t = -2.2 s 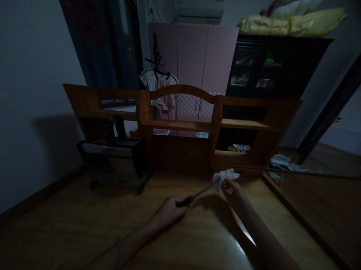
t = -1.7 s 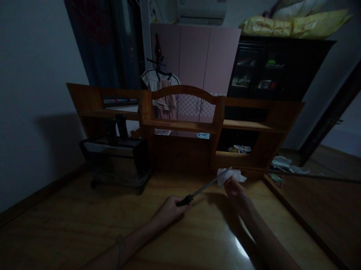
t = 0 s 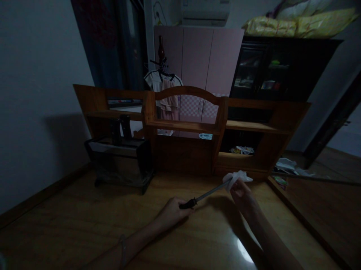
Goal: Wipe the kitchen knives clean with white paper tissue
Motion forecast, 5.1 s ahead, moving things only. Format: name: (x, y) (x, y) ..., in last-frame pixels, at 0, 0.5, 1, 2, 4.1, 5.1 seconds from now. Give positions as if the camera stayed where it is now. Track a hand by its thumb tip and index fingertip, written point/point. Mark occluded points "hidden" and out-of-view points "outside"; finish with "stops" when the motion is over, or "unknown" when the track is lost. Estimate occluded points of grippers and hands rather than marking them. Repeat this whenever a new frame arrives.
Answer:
white paper tissue: (222, 185) (215, 189) (208, 194) hidden (205, 194) (227, 181)

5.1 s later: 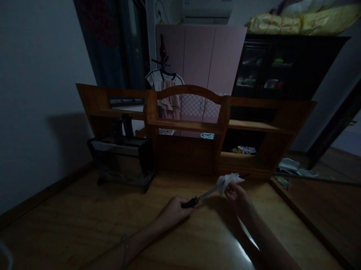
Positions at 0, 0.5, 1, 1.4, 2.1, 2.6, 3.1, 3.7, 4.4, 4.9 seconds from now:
white paper tissue: (228, 181) (234, 181) (222, 184) (208, 192) (223, 183) (228, 182) (224, 184) (219, 186) (225, 183) (226, 184)
right hand: (229, 182)/(230, 182) (235, 181)/(235, 181) (219, 187)/(218, 186) (210, 193)/(207, 193) (222, 186)/(223, 186) (228, 182)/(228, 182) unknown

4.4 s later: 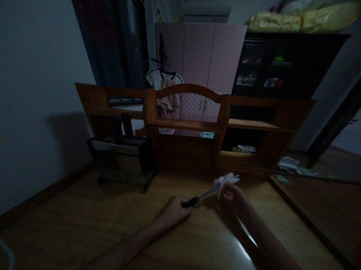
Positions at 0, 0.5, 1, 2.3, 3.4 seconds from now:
white paper tissue: (225, 182) (226, 183) (224, 182) (223, 183) (207, 195)
right hand: (225, 183)/(225, 183) (227, 182)/(226, 182) (224, 184)/(223, 184) (224, 183)/(222, 184) (208, 200)/(203, 196)

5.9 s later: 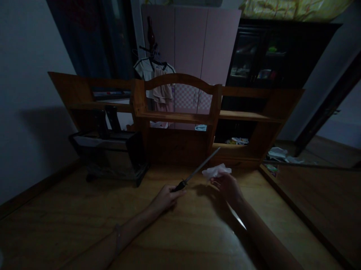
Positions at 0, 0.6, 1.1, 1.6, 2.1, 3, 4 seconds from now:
black-handled steel sharpening rod: (196, 171) (206, 176) (201, 173) (184, 156) (193, 168) (176, 187) (176, 183)
white paper tissue: (217, 172) (195, 181) (191, 183) (193, 186) (195, 190) (207, 189) (214, 177)
left hand: (186, 190)/(179, 196) (189, 202)/(184, 207) (188, 197)/(188, 203) (181, 184)/(175, 194) (193, 203)/(199, 197) (173, 176)/(175, 198) (174, 180)/(170, 190)
right hand: (220, 174)/(218, 175) (204, 183)/(195, 181) (201, 188)/(193, 189) unknown

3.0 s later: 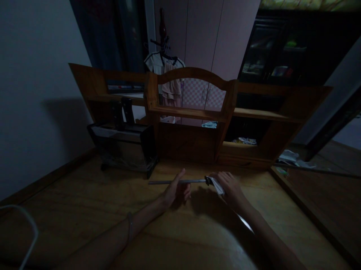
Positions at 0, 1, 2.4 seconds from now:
white paper tissue: (217, 186) (225, 175) (199, 183)
left hand: (184, 170)/(186, 192) (184, 175)/(180, 184) (184, 177)/(177, 185)
right hand: (219, 187)/(210, 177) (230, 171)/(226, 171) (209, 188)/(201, 179)

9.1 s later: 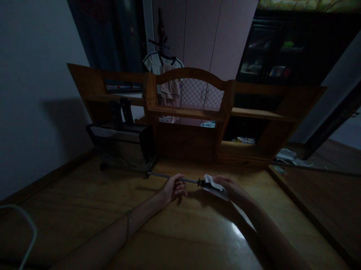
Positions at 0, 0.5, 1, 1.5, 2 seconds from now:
white paper tissue: (215, 186) (217, 182) (219, 180) (208, 180) (204, 178)
right hand: (215, 179)/(212, 182) (217, 175)/(213, 177) (220, 172)/(216, 173) (213, 179)/(209, 179) (211, 183)/(204, 174)

